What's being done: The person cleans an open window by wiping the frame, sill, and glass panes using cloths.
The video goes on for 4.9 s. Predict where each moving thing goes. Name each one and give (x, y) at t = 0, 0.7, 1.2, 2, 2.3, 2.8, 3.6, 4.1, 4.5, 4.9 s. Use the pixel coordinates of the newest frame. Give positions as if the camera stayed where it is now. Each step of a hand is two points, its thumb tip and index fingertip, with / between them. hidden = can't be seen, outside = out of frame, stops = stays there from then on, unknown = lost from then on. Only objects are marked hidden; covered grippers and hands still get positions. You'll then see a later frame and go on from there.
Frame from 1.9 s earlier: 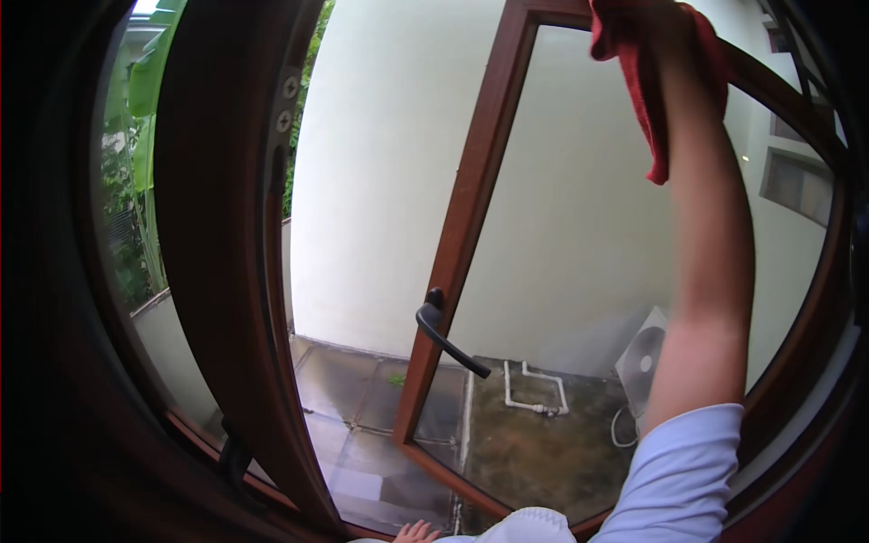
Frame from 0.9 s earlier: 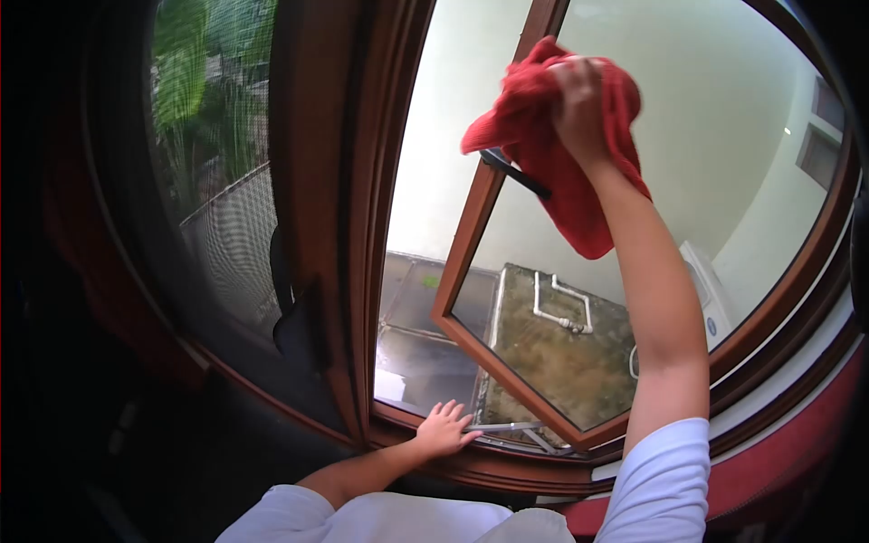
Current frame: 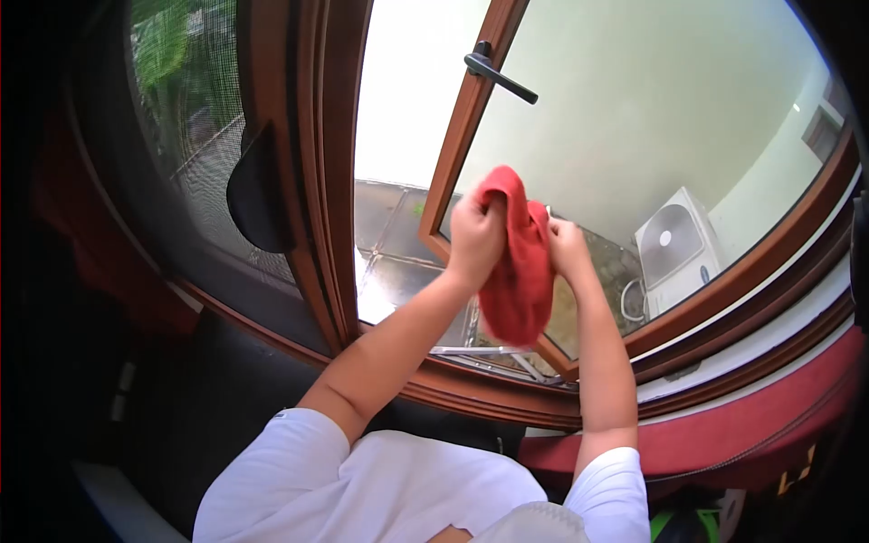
red cloth: (516, 258) (512, 189) (490, 91) (483, 144) (516, 220) (472, 101) (448, 327) (496, 367) (574, 401) (489, 397)
left hand: (499, 188)/(507, 185) (459, 151)/(445, 147) (447, 132)/(415, 113) (448, 152)/(434, 125) (460, 159)/(453, 134) (424, 156)/(417, 128) (433, 277)/(435, 251) (445, 347)/(441, 322) (461, 350)/(465, 321) (456, 401)/(470, 370)
right hand: (530, 228)/(534, 234) (553, 167)/(530, 147) (459, 86)/(466, 82) (500, 104)/(496, 106) (533, 190)/(529, 180) (465, 65)/(464, 58) (405, 313)/(401, 296) (468, 371)/(477, 350) (557, 397)/(576, 383) (464, 395)/(476, 376)

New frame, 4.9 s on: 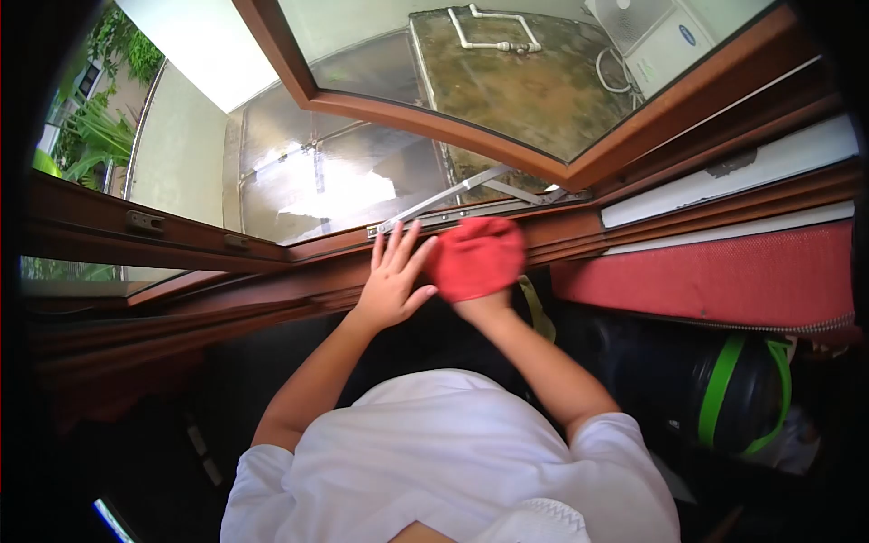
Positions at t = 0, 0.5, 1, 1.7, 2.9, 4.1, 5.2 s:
red cloth: (478, 258) (548, 234) (497, 255) (580, 235) (569, 249) (403, 278) (421, 281)
yellow-green cloth: (535, 310) (535, 310) (535, 310) (535, 310) (535, 310) (535, 310) (521, 234)
left hand: (436, 288)/(432, 240) (387, 259)/(371, 215) (361, 226)/(344, 193) (396, 244)/(380, 210) (505, 284)/(507, 239) (386, 291)/(381, 252) (422, 265)/(404, 264)
right hand: (446, 270)/(449, 238) (539, 229)/(540, 219) (435, 279)/(430, 264) (557, 243)/(571, 247) (570, 223)/(571, 219) (376, 303)/(366, 287) (568, 260)/(560, 227)

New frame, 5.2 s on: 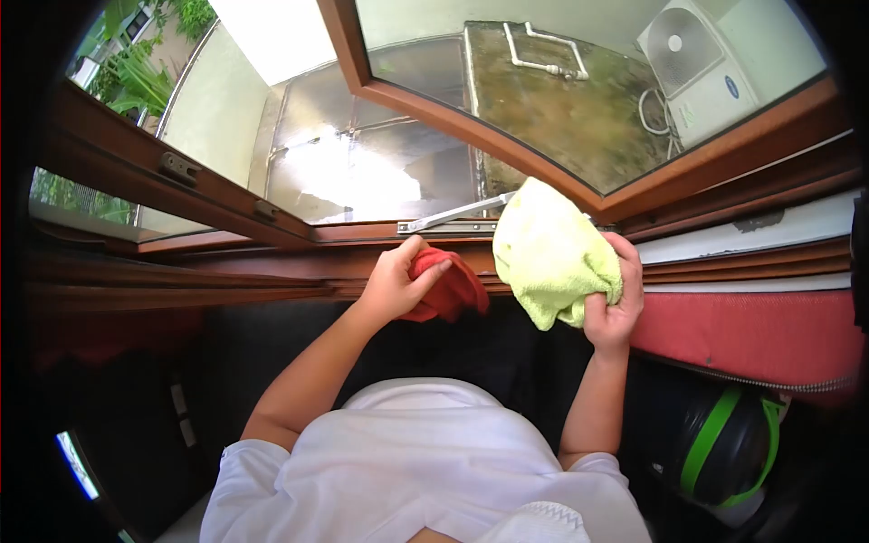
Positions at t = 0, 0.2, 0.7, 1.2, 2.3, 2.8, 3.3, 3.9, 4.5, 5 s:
red cloth: (445, 285) (434, 307) (430, 327) (552, 305) (600, 287) (541, 292) (488, 290) (604, 287) (587, 316) (587, 291)
yellow-green cloth: (554, 255) (523, 239) (539, 234) (551, 226) (544, 223) stops
left hand: (450, 269)/(431, 265) (453, 321)/(440, 309) (476, 283)/(474, 291) (493, 227)/(500, 214) (480, 231)/(478, 214) (485, 238)/(484, 214) (476, 241)/(483, 215) (487, 244)/(487, 201) (521, 273)/(522, 224) (469, 229)/(456, 186)
right hand: (594, 289)/(594, 255) (588, 243)/(578, 225) (439, 336)/(461, 290) (531, 352)/(538, 329) (597, 281)/(602, 270) (511, 312)/(506, 298) (478, 303)/(471, 290) (600, 286)/(609, 274) (619, 325)/(619, 335) (597, 289)/(605, 279)

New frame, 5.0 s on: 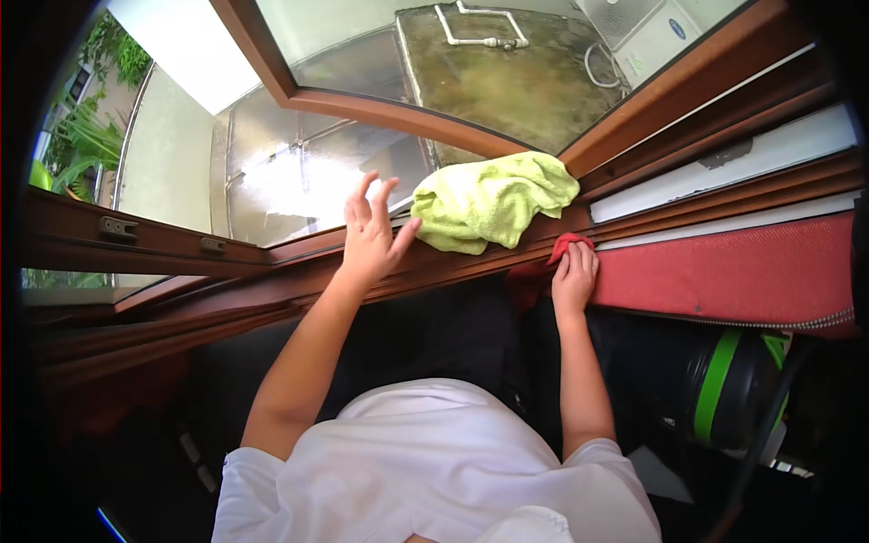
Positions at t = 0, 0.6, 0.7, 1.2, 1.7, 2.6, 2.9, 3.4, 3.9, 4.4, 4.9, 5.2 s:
red cloth: (557, 258) (443, 273) (439, 272) (368, 294) (493, 274) (527, 273) (449, 189) hidden hidden hidden hidden hidden
left hand: (416, 219)/(392, 180) (402, 233)/(400, 225) (393, 226)/(390, 217) (344, 208)/(337, 199) (353, 218)/(347, 208) (511, 310)/(518, 275) (467, 149)/(455, 142) unknown
right hand: (567, 254)/(573, 243) (427, 285)/(430, 279) (429, 284)/(431, 280) (334, 322)/(320, 309) (525, 267)/(524, 257) (575, 270)/(571, 225) (440, 217)/(492, 126) unknown

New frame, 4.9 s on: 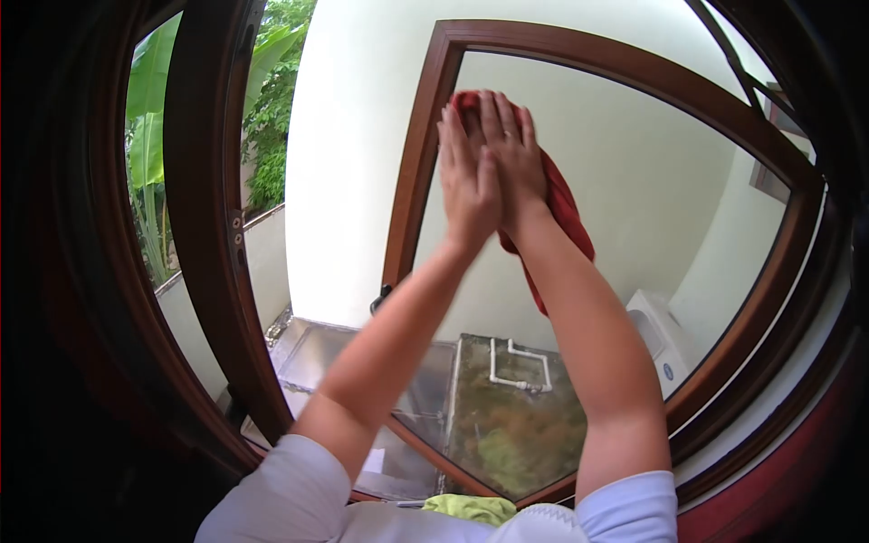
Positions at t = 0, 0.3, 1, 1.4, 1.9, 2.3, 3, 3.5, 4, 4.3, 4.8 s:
red cloth: (543, 190) (527, 145) (644, 263) (683, 273) (538, 130) (476, 279) (562, 323) (642, 282) (689, 313) (694, 331) (645, 342)
left hand: (489, 152)/(454, 111) (464, 100)/(447, 60) (688, 178)/(666, 98) (753, 253)/(745, 164) (476, 88)/(453, 59) (433, 278)/(413, 245) (567, 343)/(537, 286) (686, 311)/(662, 222) (764, 302)/(754, 194) (712, 396)/(723, 299) (667, 386)/(669, 307)
right hand: (472, 150)/(469, 104) (453, 108)/(444, 61) (654, 145)/(669, 111) (719, 191)/(738, 164) (465, 92)/(464, 68) (426, 270)/(419, 243) (539, 320)/(540, 284) (642, 256)/(656, 221) (714, 239)/(743, 197) (687, 328)/(713, 300) (641, 329)/(666, 292)

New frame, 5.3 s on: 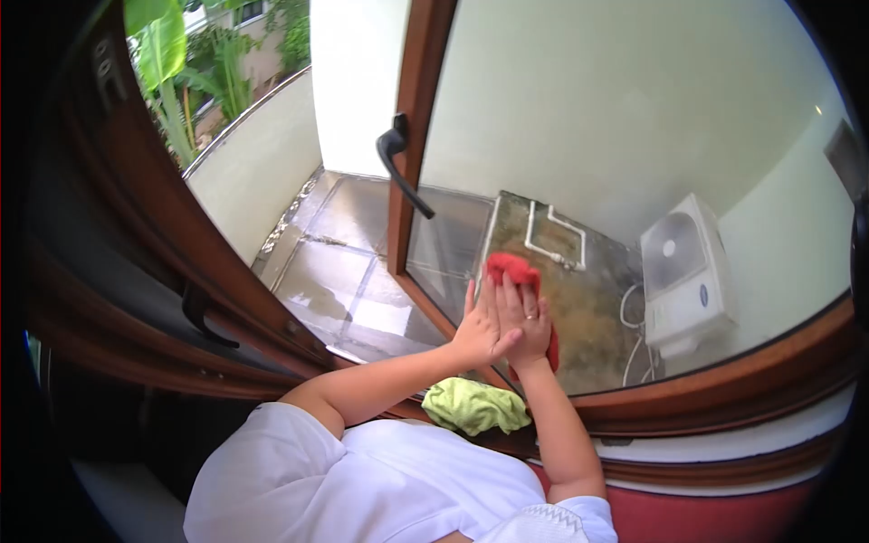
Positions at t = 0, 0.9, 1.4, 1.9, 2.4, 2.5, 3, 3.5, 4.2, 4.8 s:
red cloth: (520, 292) (437, 247) (422, 290) (474, 360) (491, 396) (493, 398) (486, 380) (496, 392) (553, 400) (512, 407)
yellow-green cloth: (474, 406) (474, 406) (474, 406) (474, 406) (466, 406) (468, 403) (457, 395) (470, 391) stops
left hand: (527, 328)/(513, 273) (428, 266)/(408, 245) (415, 307)/(406, 289) (465, 408)/(468, 366) (444, 419)/(467, 407) (449, 418)/(481, 397) (463, 439)/(474, 407) (486, 429)/(503, 395) (520, 443)/(546, 411) (480, 404)/(503, 376)
right hand: (499, 302)/(497, 272) (417, 251)/(413, 228) (407, 297)/(406, 283) (479, 379)/(478, 365) (504, 410)/(509, 397) (504, 411)/(511, 398) (480, 391)/(487, 377) (504, 408)/(511, 396) (540, 412)/(548, 397) (492, 393)/(502, 381)

